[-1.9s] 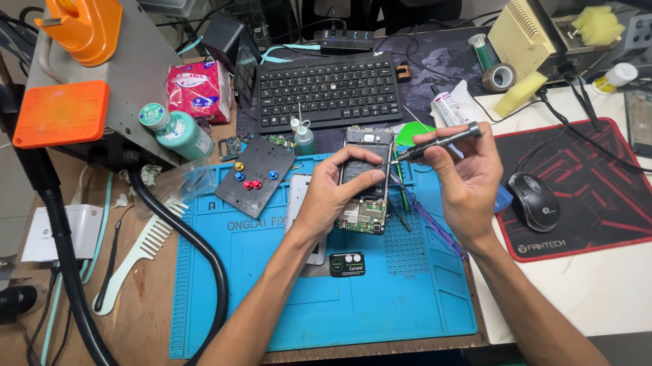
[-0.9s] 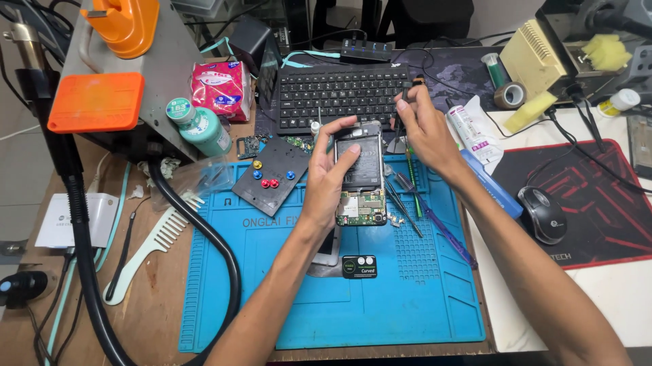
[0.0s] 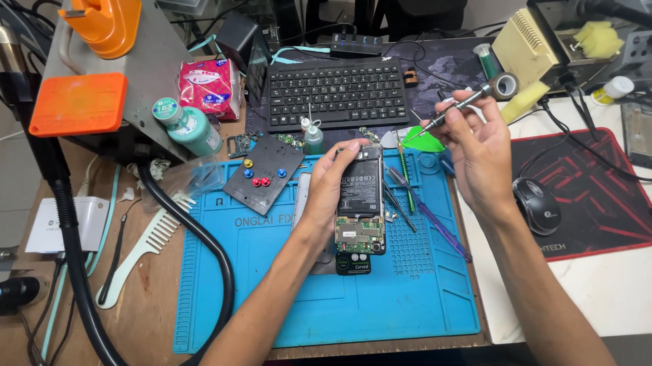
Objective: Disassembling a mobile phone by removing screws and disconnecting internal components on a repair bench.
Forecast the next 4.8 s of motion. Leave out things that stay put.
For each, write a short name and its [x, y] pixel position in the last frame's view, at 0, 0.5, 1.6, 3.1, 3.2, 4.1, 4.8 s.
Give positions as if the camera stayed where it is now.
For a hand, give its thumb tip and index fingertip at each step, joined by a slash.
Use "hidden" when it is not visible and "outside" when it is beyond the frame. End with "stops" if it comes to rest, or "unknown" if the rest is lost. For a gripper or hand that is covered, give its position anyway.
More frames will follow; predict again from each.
opened smartphone with exposed battery: [361, 200] [371, 209] stops
black precision screwdriver: [452, 110] [450, 147] [429, 169] [429, 173] [430, 173] [426, 168] [414, 165]
left hand: [356, 148]/[365, 142] [377, 160]/[381, 168] [381, 162]/[390, 166] [383, 164]/[390, 168] [383, 164]/[390, 168] [383, 165]/[388, 170] [383, 162]/[390, 149]
right hand: [451, 112]/[460, 95] [441, 155]/[494, 144] [416, 169]/[446, 167] [423, 173]/[453, 172] [424, 173]/[451, 168] [416, 173]/[447, 169] [393, 170]/[391, 172]

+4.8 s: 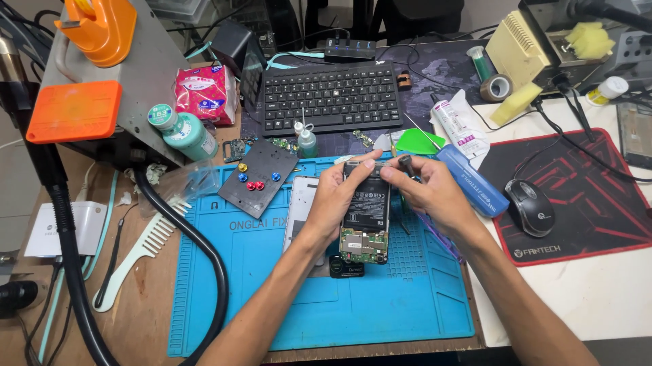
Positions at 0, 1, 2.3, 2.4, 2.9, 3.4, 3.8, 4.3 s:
opened smartphone with exposed battery: [366, 211] [369, 220] [359, 228] [360, 227] [366, 215] [375, 202] stops
black precision screwdriver: [406, 167] [397, 164] [384, 177] [385, 176] [398, 166] [413, 155] [408, 161] [427, 137]
left hand: [375, 164]/[382, 151] [328, 151]/[361, 161] [301, 200]/[302, 205] [300, 199]/[303, 202] [316, 181]/[315, 188] [364, 154]/[366, 159] [369, 170]/[369, 168] [361, 167]/[362, 169]
right hand: [385, 172]/[384, 174] [373, 172]/[378, 178] [362, 183]/[368, 189] [363, 182]/[369, 188] [373, 168]/[376, 175] [388, 157]/[391, 165] [379, 164]/[384, 173] [414, 146]/[417, 115]

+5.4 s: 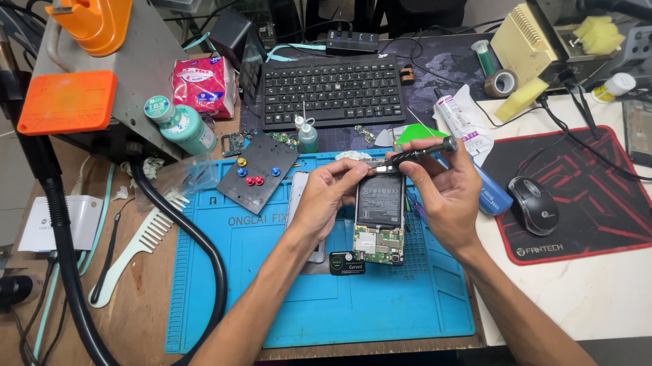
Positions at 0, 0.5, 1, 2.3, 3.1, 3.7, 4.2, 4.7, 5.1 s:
opened smartphone with exposed battery: [380, 212] [381, 212] [381, 217] [382, 223] [373, 210] [361, 191] stops
black precision screwdriver: [414, 154] [425, 147] [412, 154] [419, 164] [445, 161] [400, 178] stops
left hand: [368, 167]/[372, 170] [374, 174]/[376, 168] [375, 178]/[380, 168] [373, 182]/[376, 162] [365, 173]/[362, 156] [348, 157]/[347, 142] [306, 164]/[308, 160] [292, 194]/[295, 195] [290, 188]/[293, 193]
right hand: [404, 160]/[416, 142] [412, 155]/[453, 119] [403, 165]/[432, 145] [425, 161]/[441, 159] [459, 148]/[479, 142] [377, 177]/[378, 175] stops

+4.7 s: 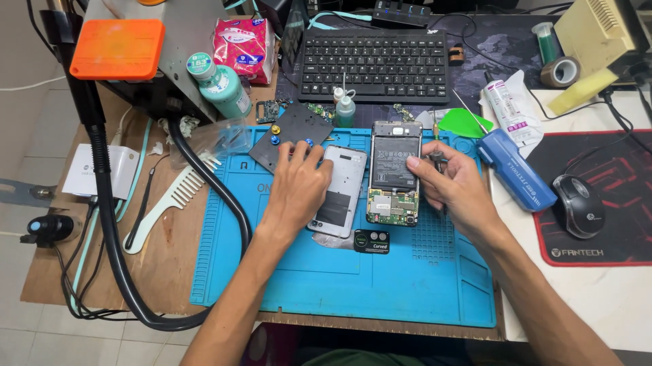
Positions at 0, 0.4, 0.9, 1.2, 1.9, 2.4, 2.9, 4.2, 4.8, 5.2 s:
opened smartphone with exposed battery: [394, 173] [398, 172] [407, 164] [415, 156] [406, 161] [408, 166] [409, 168] [428, 194] stops
black precision screwdriver: [438, 162] [442, 160] [453, 156] [463, 153] [486, 130] [472, 132] [460, 138] [469, 141] [474, 145] [479, 143]
left hand: [324, 167]/[326, 169] [322, 161]/[325, 166] [363, 131]/[364, 142] [401, 125]/[401, 116] [404, 143]/[406, 144] [404, 145]/[408, 150] [406, 147]/[409, 151] [432, 181]/[432, 152] stops
right hand: [410, 162]/[410, 160] [414, 160]/[413, 158] [424, 154]/[424, 152] [432, 146]/[433, 146] [481, 137]/[466, 114] [472, 130]/[482, 119] [465, 135]/[473, 124] [465, 143]/[490, 133] [477, 143]/[501, 139] [475, 144]/[507, 139]

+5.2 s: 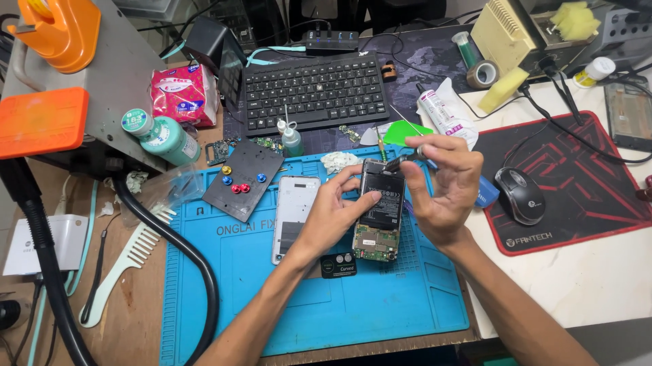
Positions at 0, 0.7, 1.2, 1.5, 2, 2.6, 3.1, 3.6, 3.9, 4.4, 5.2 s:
opened smartphone with exposed battery: [379, 209] [376, 205] [352, 179] [353, 179] [353, 186] [343, 196] [346, 193] [349, 190] [349, 189] [350, 189] [380, 154]
black precision screwdriver: [404, 159] [413, 155] [399, 162] [388, 170] [389, 172] [379, 180] [381, 178] [383, 174] [384, 174] [386, 174] [421, 149]
silver phone back cover: [293, 219] [293, 219] [293, 219] [293, 219] [293, 219] [293, 219] [287, 223] [294, 204] [295, 199] stops
left hand: [378, 199]/[378, 168] [376, 194]/[373, 163] [343, 164]/[336, 139] [343, 165]/[338, 139] [299, 180]/[298, 180] [290, 195]/[294, 195] [269, 196]/[280, 170] [281, 181]/[288, 176] [291, 191]/[297, 188] [292, 184]/[294, 183] [354, 144]/[354, 142]
right hand: [402, 160]/[427, 151] [421, 152]/[444, 146] [374, 162]/[373, 149] [366, 172]/[365, 171] [364, 176]/[364, 175] [353, 185]/[355, 184] [356, 183]/[358, 181] [359, 180]/[360, 179] [359, 180]/[361, 179] [361, 179]/[364, 178] [394, 144]/[396, 147]

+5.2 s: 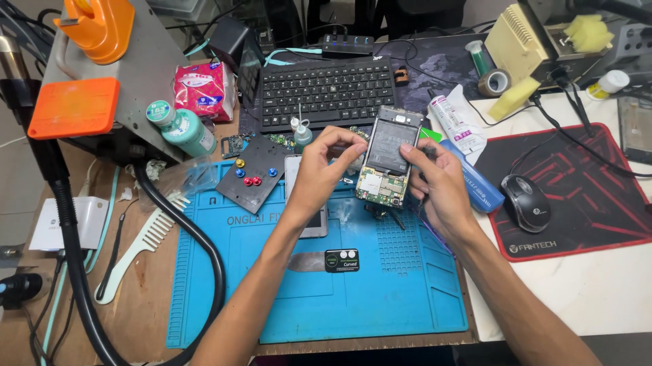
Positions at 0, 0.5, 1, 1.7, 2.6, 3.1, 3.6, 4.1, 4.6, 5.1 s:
opened smartphone with exposed battery: [389, 157] [370, 175] [373, 179] [377, 184] [377, 185] [380, 186] [383, 200] [385, 206] [388, 212] [389, 213]
black precision screwdriver: [429, 154] [410, 166] [446, 136] [410, 146] [408, 152] [415, 155] [432, 141] [423, 147] [431, 154] [432, 162]
left hand: [364, 145]/[365, 143] [365, 164]/[367, 161] [365, 162]/[368, 161] [363, 160]/[372, 165] [363, 161]/[371, 165] [366, 162]/[374, 165] [380, 188]/[371, 149] [389, 198]/[389, 169] [388, 202]/[391, 172] [386, 204]/[389, 173]
right hand: [403, 147]/[405, 150] [380, 168]/[383, 169] [434, 133]/[414, 131] [405, 152]/[416, 136] [400, 157]/[409, 141] [403, 160]/[419, 148] [427, 147]/[475, 109] [414, 158]/[449, 145] [415, 158]/[460, 148] [422, 158]/[457, 153]

